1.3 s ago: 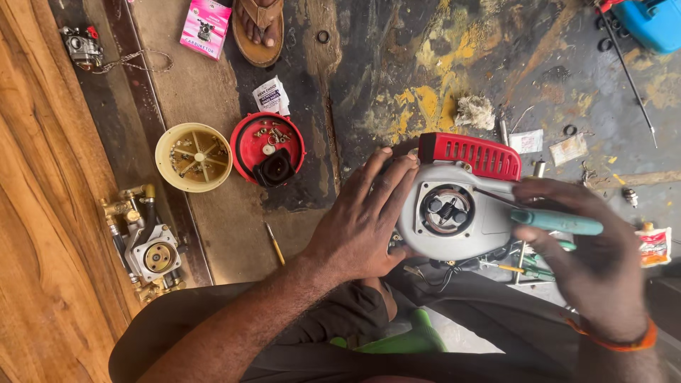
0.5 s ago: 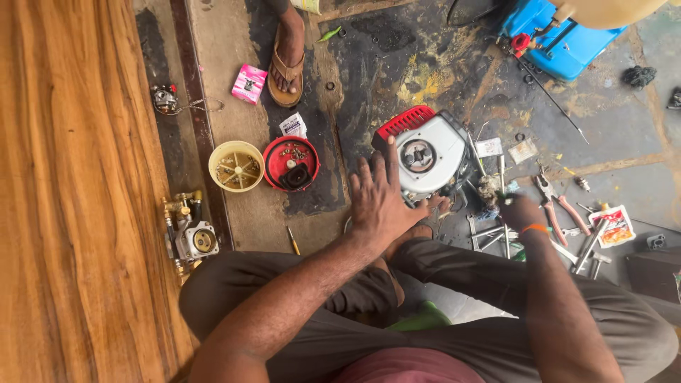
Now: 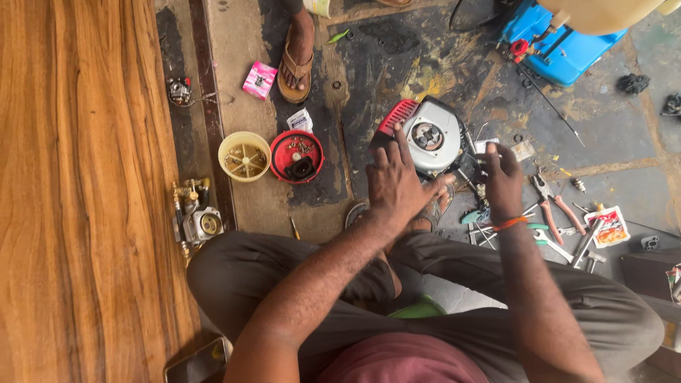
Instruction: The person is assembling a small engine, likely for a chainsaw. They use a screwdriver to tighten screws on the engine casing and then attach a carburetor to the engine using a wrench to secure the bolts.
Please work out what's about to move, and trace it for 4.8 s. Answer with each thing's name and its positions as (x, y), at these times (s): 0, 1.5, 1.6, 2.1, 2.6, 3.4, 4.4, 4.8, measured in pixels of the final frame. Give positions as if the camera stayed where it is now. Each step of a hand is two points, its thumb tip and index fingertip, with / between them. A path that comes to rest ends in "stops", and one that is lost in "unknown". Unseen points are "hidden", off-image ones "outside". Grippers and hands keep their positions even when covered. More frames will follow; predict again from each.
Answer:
silver and red small engine: (428, 138) (430, 159) stops
metal and brass pump assembly with orange cap: (198, 220) (209, 212) (212, 213) (208, 226) (208, 230) (214, 227) (446, 241) (439, 293)
left hand: (452, 182)/(396, 130) (159, 265)/(165, 264) (172, 262)/(178, 257) (195, 244)/(182, 234) (204, 248)/(200, 246) (212, 243)/(206, 243) (386, 380)/(330, 307) (393, 304)/(402, 278)
right hand: (489, 149)/(487, 148) (422, 286)/(436, 266) (426, 295)/(441, 275) (433, 217)/(423, 219) (454, 187)/(445, 184) (507, 283)/(541, 267) (479, 238)/(457, 214) (463, 260)/(435, 251)

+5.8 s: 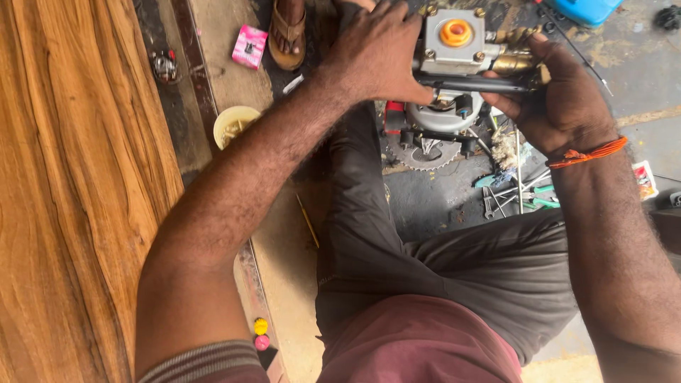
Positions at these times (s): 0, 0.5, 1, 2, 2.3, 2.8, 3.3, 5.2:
metal and brass pump assembly with orange cap: (455, 51) (447, 58) (446, 58) (434, 73) (439, 76) (435, 74) (430, 78) (430, 78)
left hand: (424, 96)/(406, 24) (419, 102)/(401, 38) (443, 95)/(402, 42) (422, 129)/(388, 73) (431, 127)/(392, 77) (422, 126)/(390, 68) (329, 87)/(296, 58) (257, 123)/(253, 118)
right hand: (544, 41)/(518, 41) (535, 46)/(506, 50) (507, 115)/(505, 111) (470, 125)/(475, 100) (470, 122)/(474, 100) (469, 123)/(475, 100) (498, 126)/(497, 110) (548, 212)/(576, 204)

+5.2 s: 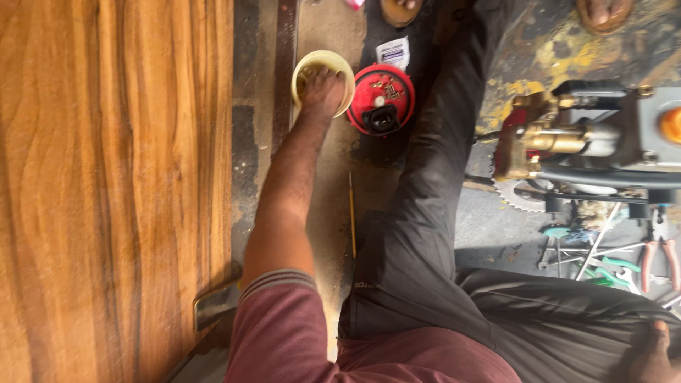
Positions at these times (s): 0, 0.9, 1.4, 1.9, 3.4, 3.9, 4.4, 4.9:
handful of small brass bolts: hidden hidden (312, 82) hidden (560, 325) (480, 279) (498, 246) (521, 205)
left hand: (342, 83)/(339, 75) (350, 96)/(342, 82) (301, 61)/(312, 64) (340, 74)/(334, 72) (560, 299)/(589, 292) (490, 256)/(504, 258) (488, 244)/(491, 232) (562, 201)/(559, 182)
right hand: (647, 314)/(680, 317) (661, 327)/outside unknown

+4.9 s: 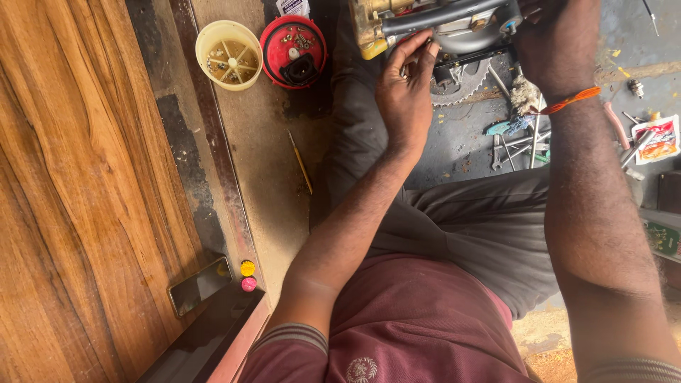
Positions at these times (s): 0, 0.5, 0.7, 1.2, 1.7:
handful of small brass bolts: (405, 71) (417, 59) (423, 56) (424, 59) hidden
left hand: (434, 51)/(429, 37) (441, 38)/(434, 31) (444, 36)/(434, 31) (447, 35)/(442, 29) (445, 35)/(435, 26)
right hand: (534, 18)/(526, 11) (517, 7)/outside (509, 8)/(508, 5) (503, 12)/(508, 6) (503, 10)/(509, 1)

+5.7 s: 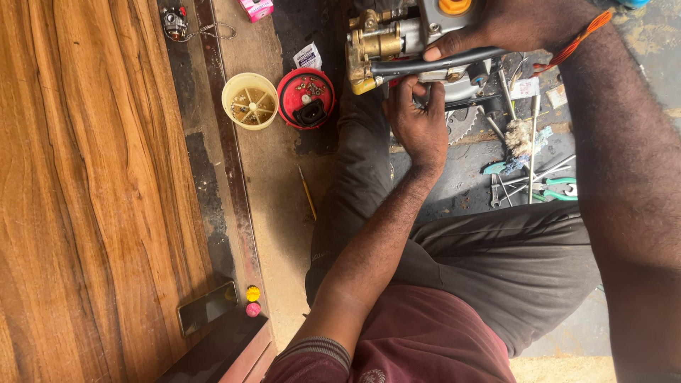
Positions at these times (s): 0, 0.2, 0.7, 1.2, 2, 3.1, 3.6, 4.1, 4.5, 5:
left hand: (439, 86)/(425, 81) (442, 85)/(431, 84) (444, 84)/(433, 86) (443, 86)/(432, 87) (443, 86)/(433, 88) (442, 87)/(430, 95) (443, 87)/(429, 89) (443, 87)/(427, 85) (444, 87)/(432, 93) (442, 83)/(431, 90)

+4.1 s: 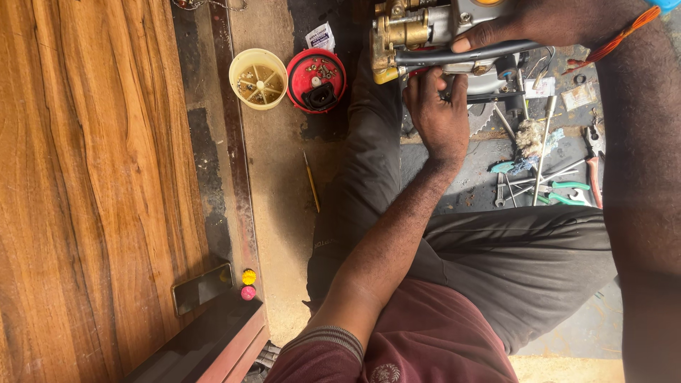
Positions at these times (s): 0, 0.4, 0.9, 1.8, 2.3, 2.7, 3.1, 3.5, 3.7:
metal and brass pump assembly with orange cap: (473, 23) (470, 25) (472, 23) (470, 32) (467, 38) stops
left hand: (465, 78)/(449, 74) (466, 77)/(453, 83) (465, 74)/(453, 80) (408, 115)/(404, 112) (342, 52)/(350, 47) (348, 110)/(370, 116) (470, 182)/(463, 175) (371, 165)/(350, 143) (358, 176)/(329, 163)
right hand: (480, 45)/(480, 26) (485, 40)/(494, 28) (477, 39)/(500, 24) unknown

